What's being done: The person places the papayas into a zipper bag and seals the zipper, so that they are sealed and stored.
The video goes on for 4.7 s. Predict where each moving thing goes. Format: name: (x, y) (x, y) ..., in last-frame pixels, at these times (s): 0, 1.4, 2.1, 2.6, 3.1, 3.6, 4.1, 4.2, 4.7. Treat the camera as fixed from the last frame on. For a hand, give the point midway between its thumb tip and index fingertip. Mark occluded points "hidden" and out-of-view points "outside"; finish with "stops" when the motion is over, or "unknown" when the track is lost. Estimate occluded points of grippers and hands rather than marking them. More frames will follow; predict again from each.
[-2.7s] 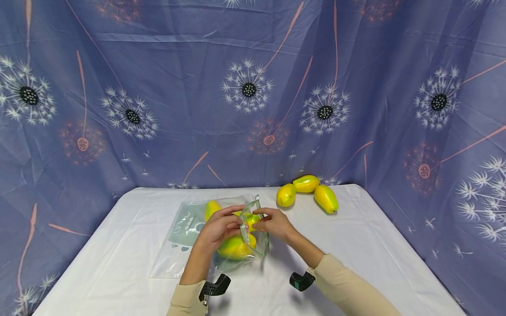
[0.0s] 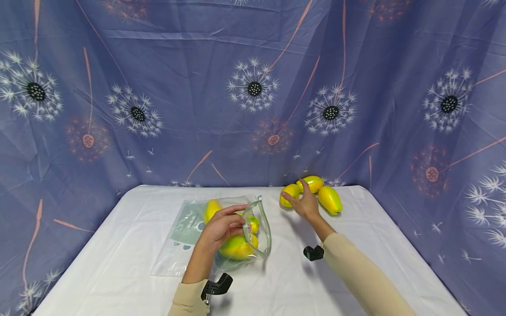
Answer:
yellow papaya: (289, 196) (289, 194) (289, 194) (289, 193) (289, 192) (285, 194) (283, 199) (284, 200) (280, 209)
right hand: (293, 187) (290, 192) (290, 193) (290, 193) (291, 194) (288, 196) (286, 199) (286, 200) (286, 208)

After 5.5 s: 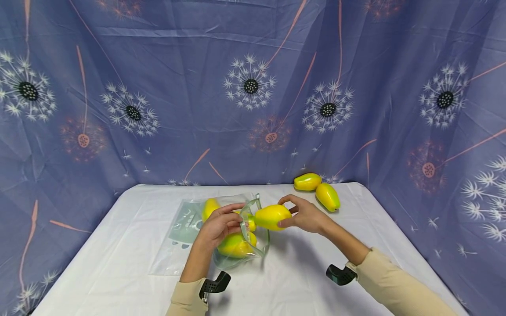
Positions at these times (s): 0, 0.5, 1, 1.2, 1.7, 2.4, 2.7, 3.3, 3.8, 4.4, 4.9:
yellow papaya: (211, 210) (211, 210) (205, 212) (203, 213) (200, 213) (197, 213) stops
yellow papaya: (246, 222) hidden hidden hidden hidden (212, 220) (209, 222) (207, 223) (205, 224) (203, 225) (200, 225)
yellow papaya: (273, 218) (271, 220) (264, 221) (263, 222) (261, 224) (257, 221) (255, 221) (250, 221) (248, 222) (246, 221) (242, 220)
right hand: (279, 217) (277, 219) (270, 221) (268, 221) (264, 224) (261, 221) (259, 221) (256, 222) (253, 223) (252, 223) (248, 223)

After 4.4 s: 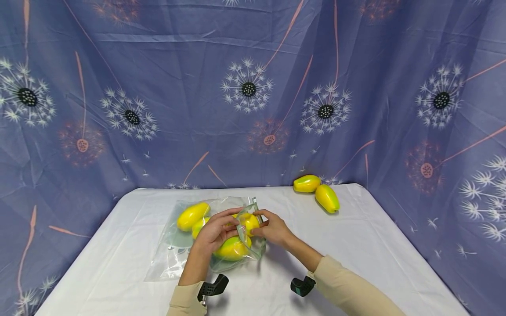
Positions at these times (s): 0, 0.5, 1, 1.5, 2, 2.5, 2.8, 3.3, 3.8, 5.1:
right hand: (251, 225) (247, 225) (245, 226) (253, 221) (276, 212) (298, 204) (309, 205) (327, 200) (339, 201) (336, 204)

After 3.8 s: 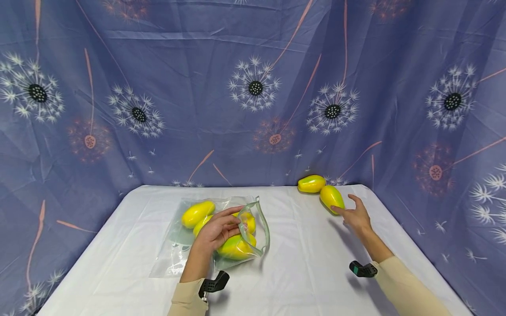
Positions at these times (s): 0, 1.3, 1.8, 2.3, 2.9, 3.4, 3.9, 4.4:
yellow papaya: (332, 199) (333, 198) (333, 198) (333, 198) (332, 199) (328, 197) (305, 200) (288, 207)
right hand: (344, 202) (342, 205) (340, 206) (341, 207) (341, 206) (336, 204) (313, 207) (296, 213)

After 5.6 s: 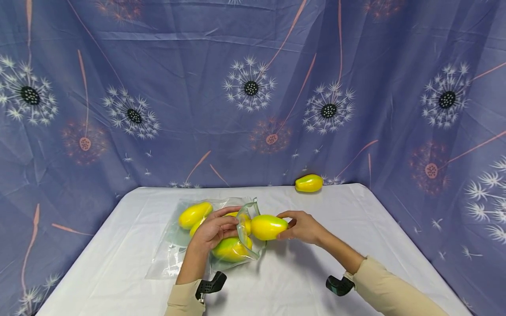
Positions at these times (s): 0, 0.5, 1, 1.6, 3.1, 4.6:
yellow papaya: (232, 249) (232, 249) (228, 250) (225, 252) (215, 254) (203, 253)
yellow papaya: (269, 227) (265, 234) (262, 236) (257, 237) (245, 242) (239, 245)
right hand: (277, 230) (274, 236) (270, 238) (265, 238) (257, 242) (253, 243)

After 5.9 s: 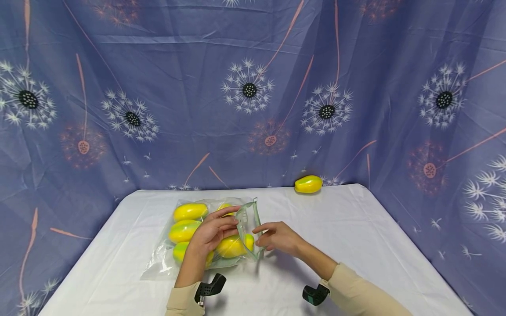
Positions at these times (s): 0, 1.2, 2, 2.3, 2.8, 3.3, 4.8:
right hand: (254, 240) (298, 187) (315, 183) (315, 185) (313, 184) (314, 187) (308, 187)

